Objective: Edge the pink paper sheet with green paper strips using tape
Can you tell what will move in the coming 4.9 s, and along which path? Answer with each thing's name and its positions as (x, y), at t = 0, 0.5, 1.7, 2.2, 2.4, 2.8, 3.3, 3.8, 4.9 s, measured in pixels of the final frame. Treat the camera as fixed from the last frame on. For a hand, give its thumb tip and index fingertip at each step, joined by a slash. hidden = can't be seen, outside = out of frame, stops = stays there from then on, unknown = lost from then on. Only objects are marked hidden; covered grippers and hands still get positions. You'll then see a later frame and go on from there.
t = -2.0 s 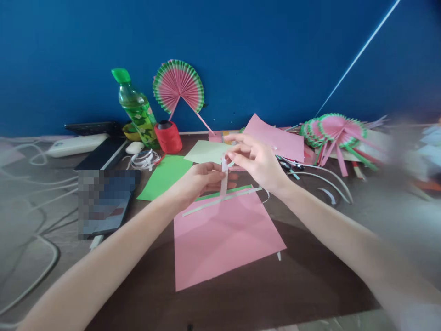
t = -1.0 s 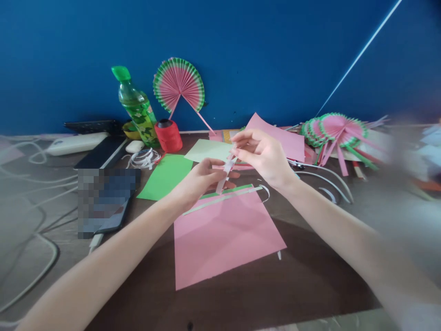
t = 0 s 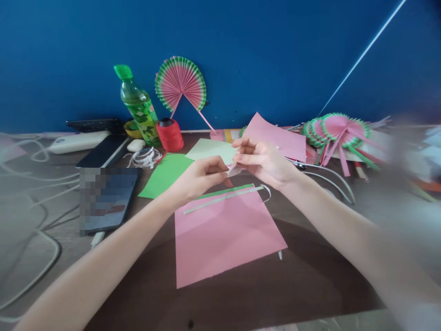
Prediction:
white tape roll: (224, 171) (213, 164) (185, 167) stops
pale green paper strip: (220, 199) (220, 199) (233, 193) (236, 192) (236, 192) (237, 192) (228, 196) (226, 197) (231, 197)
left hand: (230, 176)/(227, 178) (215, 173)/(214, 177) (233, 186)/(230, 193) (233, 188)/(232, 195) (233, 189)/(232, 195) (233, 189)/(231, 196) (227, 193)/(225, 200) stops
right hand: (233, 158)/(235, 147) (246, 141)/(246, 135) (247, 154)/(246, 156) (244, 167)/(246, 171) (245, 171)/(247, 174) (245, 183)/(249, 182) (246, 189)/(249, 187) (246, 189)/(249, 187) (239, 193)/(251, 189)

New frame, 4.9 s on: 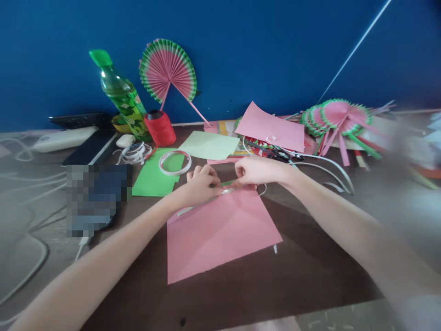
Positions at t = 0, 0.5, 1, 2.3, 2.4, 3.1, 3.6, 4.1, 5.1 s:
white tape roll: (175, 163) (175, 163) (175, 163) (181, 162) (180, 161) (207, 155) (206, 153) (206, 154) (201, 148)
pale green paper strip: (223, 192) (225, 192) (224, 192) (211, 188) stops
left hand: (221, 190)/(217, 196) (224, 191)/(216, 195) (223, 191)/(215, 196) (182, 174)/(179, 168) (182, 171)/(179, 169) (221, 158)/(213, 152) (221, 162)/(209, 158) (218, 158)/(210, 161) (213, 158)/(207, 164)
right hand: (232, 188)/(244, 183) (231, 190)/(244, 183) (231, 190)/(244, 183) (239, 184)/(244, 182) (242, 180)/(243, 182) (223, 155)/(211, 150) (219, 158)/(215, 152) (217, 157)/(218, 156) (219, 157)/(220, 159)

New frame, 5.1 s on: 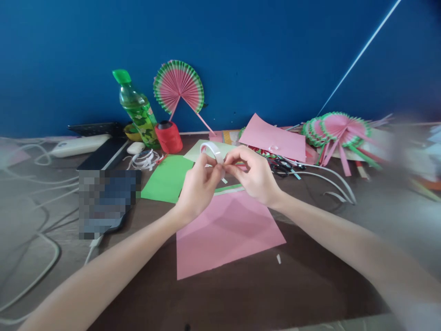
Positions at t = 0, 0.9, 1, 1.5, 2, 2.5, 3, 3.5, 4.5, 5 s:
white tape roll: (212, 157) (220, 163) (219, 162) (212, 160) (207, 159) (206, 157) (206, 157) (208, 156) (213, 158) (217, 163)
right hand: (227, 166)/(228, 167) (228, 164)/(230, 166) (229, 162)/(229, 160) (225, 165)/(227, 166) (226, 165)/(227, 169) (224, 168)/(225, 167) (226, 167)/(227, 169) (226, 167)/(226, 167) (231, 171)/(228, 179) (229, 167)/(228, 172)

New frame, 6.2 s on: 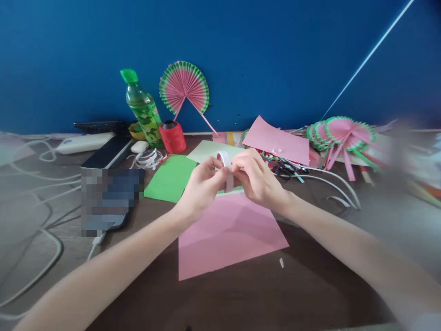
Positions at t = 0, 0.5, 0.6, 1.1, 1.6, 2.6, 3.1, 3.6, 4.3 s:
white tape roll: (225, 168) (221, 163) (219, 162) (218, 160) (223, 166) (218, 169) (220, 175) (213, 172) (221, 179)
left hand: (231, 169)/(223, 174) (228, 163)/(219, 169) (229, 164)/(221, 169) (232, 168)/(222, 173) (230, 166)/(221, 172) (229, 168)/(219, 168) (232, 171)/(222, 164) (228, 176)/(229, 173) (235, 178)/(230, 176)
right hand: (238, 170)/(234, 179) (232, 168)/(232, 167) (232, 169)/(233, 168) (238, 167)/(236, 175) (237, 169)/(237, 179) (232, 164)/(236, 166) (232, 167)/(237, 162) (230, 177)/(235, 169) (239, 165)/(239, 158)

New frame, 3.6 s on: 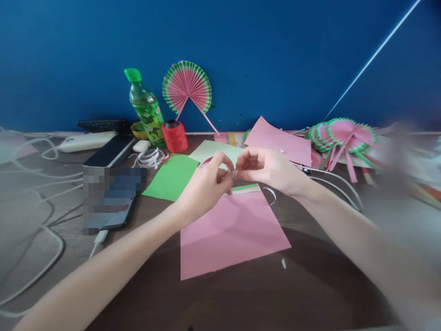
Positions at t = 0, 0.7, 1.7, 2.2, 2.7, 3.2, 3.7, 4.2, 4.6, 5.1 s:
white tape roll: (216, 171) (225, 179) (232, 185) (233, 189) (233, 185) (230, 179) (227, 169) (224, 165) (225, 166) (219, 164)
left hand: (232, 176)/(232, 173) (238, 178)/(233, 176) (229, 175)/(228, 177) (233, 173)/(230, 176) (238, 169)/(230, 176) (236, 166)/(230, 163) (235, 168)/(225, 161) (238, 170)/(235, 173) (231, 163)/(230, 171) (225, 157)/(227, 164)
right hand: (234, 177)/(239, 169) (243, 164)/(243, 157) (239, 173)/(238, 178) (239, 172)/(239, 183) (236, 179)/(236, 184) (238, 164)/(237, 167) (236, 168)/(236, 168) (237, 167)/(240, 172) (235, 171)/(233, 178) (231, 175)/(229, 181)

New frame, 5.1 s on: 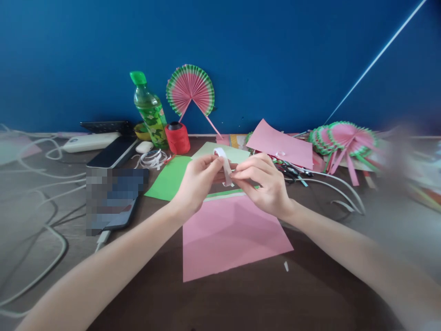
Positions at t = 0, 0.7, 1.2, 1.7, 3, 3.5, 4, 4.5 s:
left hand: (229, 159)/(231, 166) (232, 169)/(237, 163) (232, 169)/(236, 159) (227, 161)/(230, 154) (227, 166)/(233, 159) (230, 171)/(237, 161) (225, 162)/(229, 152) (227, 166)/(228, 153)

